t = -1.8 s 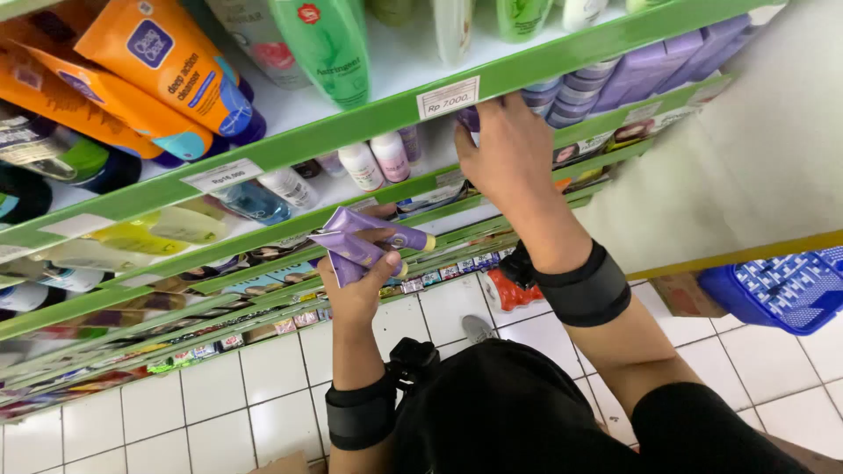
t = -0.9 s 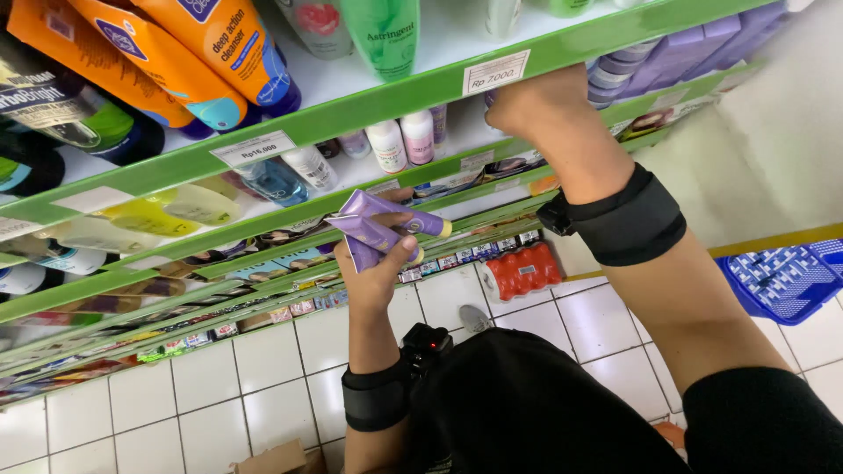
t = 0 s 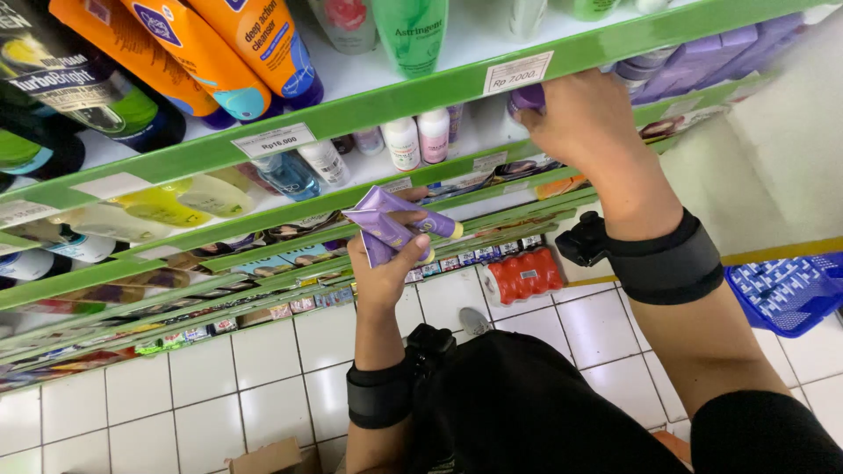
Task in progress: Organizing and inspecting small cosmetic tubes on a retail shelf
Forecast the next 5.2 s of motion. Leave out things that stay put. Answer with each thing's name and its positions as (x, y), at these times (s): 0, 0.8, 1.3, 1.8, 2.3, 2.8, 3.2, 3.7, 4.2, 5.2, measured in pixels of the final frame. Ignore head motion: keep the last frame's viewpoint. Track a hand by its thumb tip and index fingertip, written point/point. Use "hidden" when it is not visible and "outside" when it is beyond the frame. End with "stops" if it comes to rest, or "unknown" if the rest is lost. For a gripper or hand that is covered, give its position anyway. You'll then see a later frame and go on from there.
small purple tube with yellow cap: (411, 215) (417, 213) (418, 212) (429, 205) (431, 201) (472, 203) (484, 196) (520, 119) (510, 117) (500, 114)
small purple tube with yellow cap: (389, 232) (394, 230) (395, 228) (404, 220) (409, 217) (470, 228) (473, 227) (400, 221) (392, 226) (390, 225)
small purple tube with yellow cap: (375, 250) (383, 247) (383, 246) (393, 239) (398, 234) (447, 239) (449, 238) (385, 235) (379, 240) (377, 240)
left hand: (428, 240)/(419, 216) (431, 236)/(425, 217) (431, 236)/(425, 215) (442, 229)/(435, 209) (445, 226)/(439, 205) (491, 257)/(490, 236) (493, 255)/(487, 240) (429, 235)/(424, 223) (422, 239)/(416, 226) (421, 238)/(413, 226)
right hand: (521, 116)/(532, 72) (536, 111)/(531, 83) (535, 113)/(527, 81) (546, 109)/(528, 75) (542, 107)/(533, 70) (500, 192)/(485, 174) (493, 208)/(486, 189) (532, 112)/(526, 94) (522, 108)/(518, 92) (518, 69)/(511, 74)

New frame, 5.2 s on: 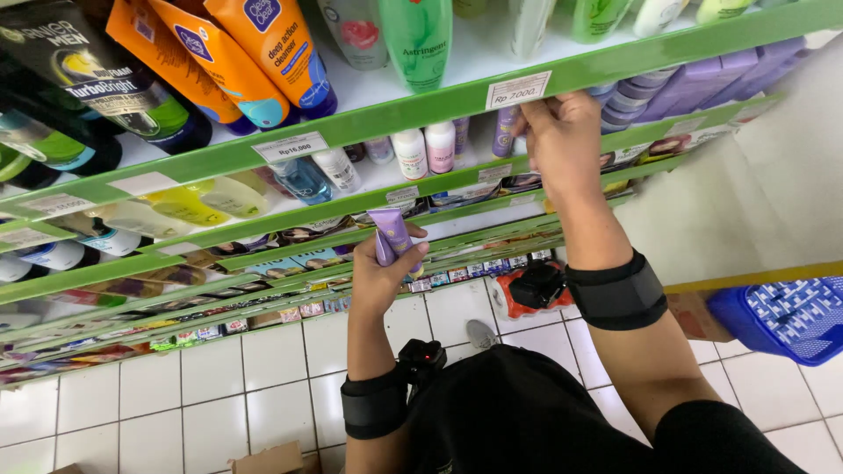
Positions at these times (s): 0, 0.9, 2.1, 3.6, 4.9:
small purple tube with yellow cap: (504, 133) (503, 129) (518, 114) hidden hidden
small purple tube with yellow cap: (396, 234) (448, 162) (547, 137) (509, 132) (506, 135)
small purple tube with yellow cap: (383, 249) (430, 208) (520, 179) (491, 186) (488, 190)
left hand: (426, 248)/(419, 236) (471, 197)/(448, 194) (565, 184)/(531, 155) (501, 194)/(494, 147) (500, 196)/(490, 151)
right hand: (524, 91)/(517, 95) (522, 97)/(503, 99) (561, 133)/(556, 121) (519, 127)/(521, 123) (513, 128)/(518, 120)

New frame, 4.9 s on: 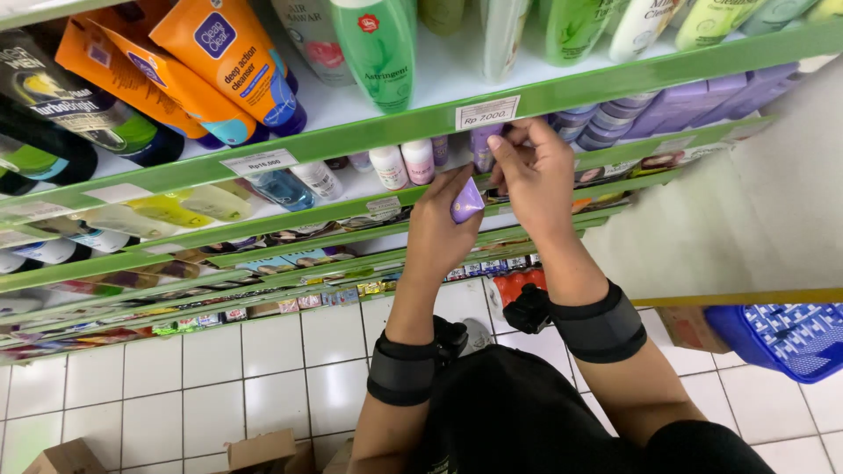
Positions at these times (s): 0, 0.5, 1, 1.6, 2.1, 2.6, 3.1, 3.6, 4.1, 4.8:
small purple tube with yellow cap: (466, 201) (467, 200) (467, 201) (469, 200) (471, 199) (471, 200) (472, 200) (464, 209) (491, 199) (509, 163)
left hand: (478, 208)/(469, 163) (477, 208)/(469, 161) (478, 207)/(470, 161) (478, 207)/(468, 157) (479, 208)/(462, 154) (480, 207)/(464, 156) (481, 209)/(465, 158) (475, 218)/(472, 193) (500, 223)/(491, 189) (489, 204)/(473, 165)
right hand: (492, 140)/(496, 133) (487, 142)/(496, 139) (489, 137)/(500, 146) (488, 133)/(494, 124) (486, 129)/(488, 119) (488, 123)/(488, 116) (496, 123)/(490, 123) (507, 169)/(502, 139) (506, 194)/(504, 176) (509, 173)/(516, 133)

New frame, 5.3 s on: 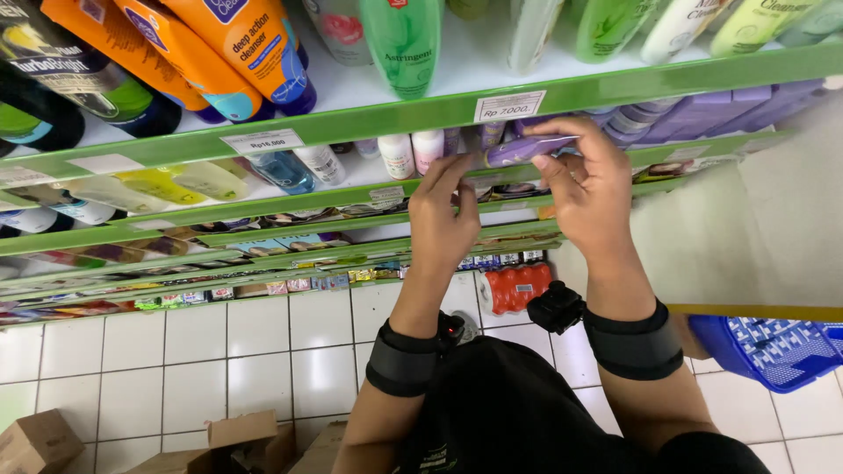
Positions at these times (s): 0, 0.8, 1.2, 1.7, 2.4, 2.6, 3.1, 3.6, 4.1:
small purple tube with yellow cap: (527, 149) (510, 142) (506, 143) stops
left hand: (463, 184)/(471, 154) (478, 187)/(482, 160) (476, 187)/(479, 154) (485, 188)/(475, 137) (490, 183)/(479, 137) (491, 184)/(478, 137) (485, 187)/(477, 141) (405, 175)/(382, 165) (418, 170)/(381, 147)
right hand: (536, 157)/(538, 131) (519, 146)/(527, 118) (515, 140)/(525, 120) (513, 141)/(524, 114) (513, 139)/(525, 124) (514, 137)/(524, 121) (519, 140)/(531, 118) (472, 182)/(474, 166) (445, 165)/(452, 127)

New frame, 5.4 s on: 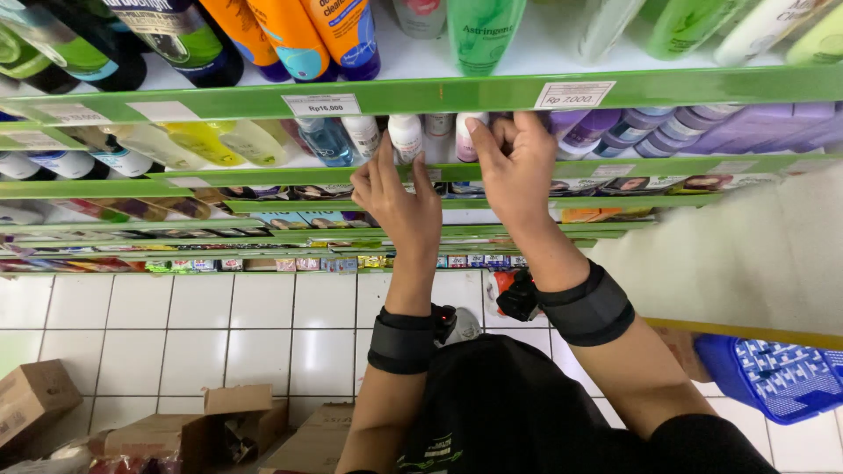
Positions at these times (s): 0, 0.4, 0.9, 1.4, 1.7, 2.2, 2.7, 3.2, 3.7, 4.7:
small pink roll-on bottle with white cap: (469, 137) (468, 137) (457, 139) (436, 139) stops
small purple tube with yellow cap: (497, 130) (497, 130) (497, 130) (497, 130) (497, 130) (497, 130) (485, 126) (524, 195) (575, 205) (600, 200)
left hand: (419, 157)/(388, 132) (416, 158)/(385, 135) (412, 158)/(380, 134) (415, 154)/(383, 135) (415, 154)/(384, 133) (419, 156)/(390, 139) (420, 155)/(389, 137) (437, 185)/(436, 175) (517, 128)/(512, 98) (509, 118)/(513, 92)
right hand: (471, 122)/(486, 109) (464, 119)/(484, 108) (453, 119)/(469, 117) (431, 119)/(443, 114) (430, 121)/(446, 112) (481, 147)/(535, 103) (477, 135)/(502, 108) (513, 203)/(537, 183) (568, 212)/(593, 197) (595, 204)/(617, 193)

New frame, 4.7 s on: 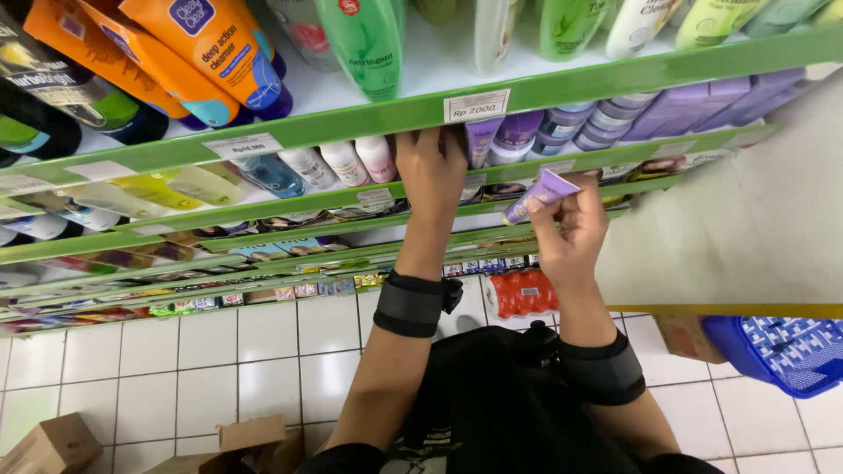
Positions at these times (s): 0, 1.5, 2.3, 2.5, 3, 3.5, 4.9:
small purple tube with yellow cap: (539, 196) (562, 207) (586, 210) (583, 211) (586, 215) (581, 218) (577, 218)
small purple tube with yellow cap: hidden (530, 194) (554, 195) (552, 195) (554, 200) (551, 203) (547, 205)
left hand: (443, 130)/(441, 106) (432, 152)/(428, 130) (455, 119)/(459, 109) (457, 118)/(460, 114) (452, 113)/(456, 104) (452, 134)/(460, 125) (455, 120)/(460, 110)
right hand: (532, 202)/(550, 188) (537, 188)/(540, 188) (561, 188)/(564, 196) (557, 190)/(561, 197) (562, 194)/(563, 204) (557, 197)/(559, 203) (552, 199)/(554, 198)

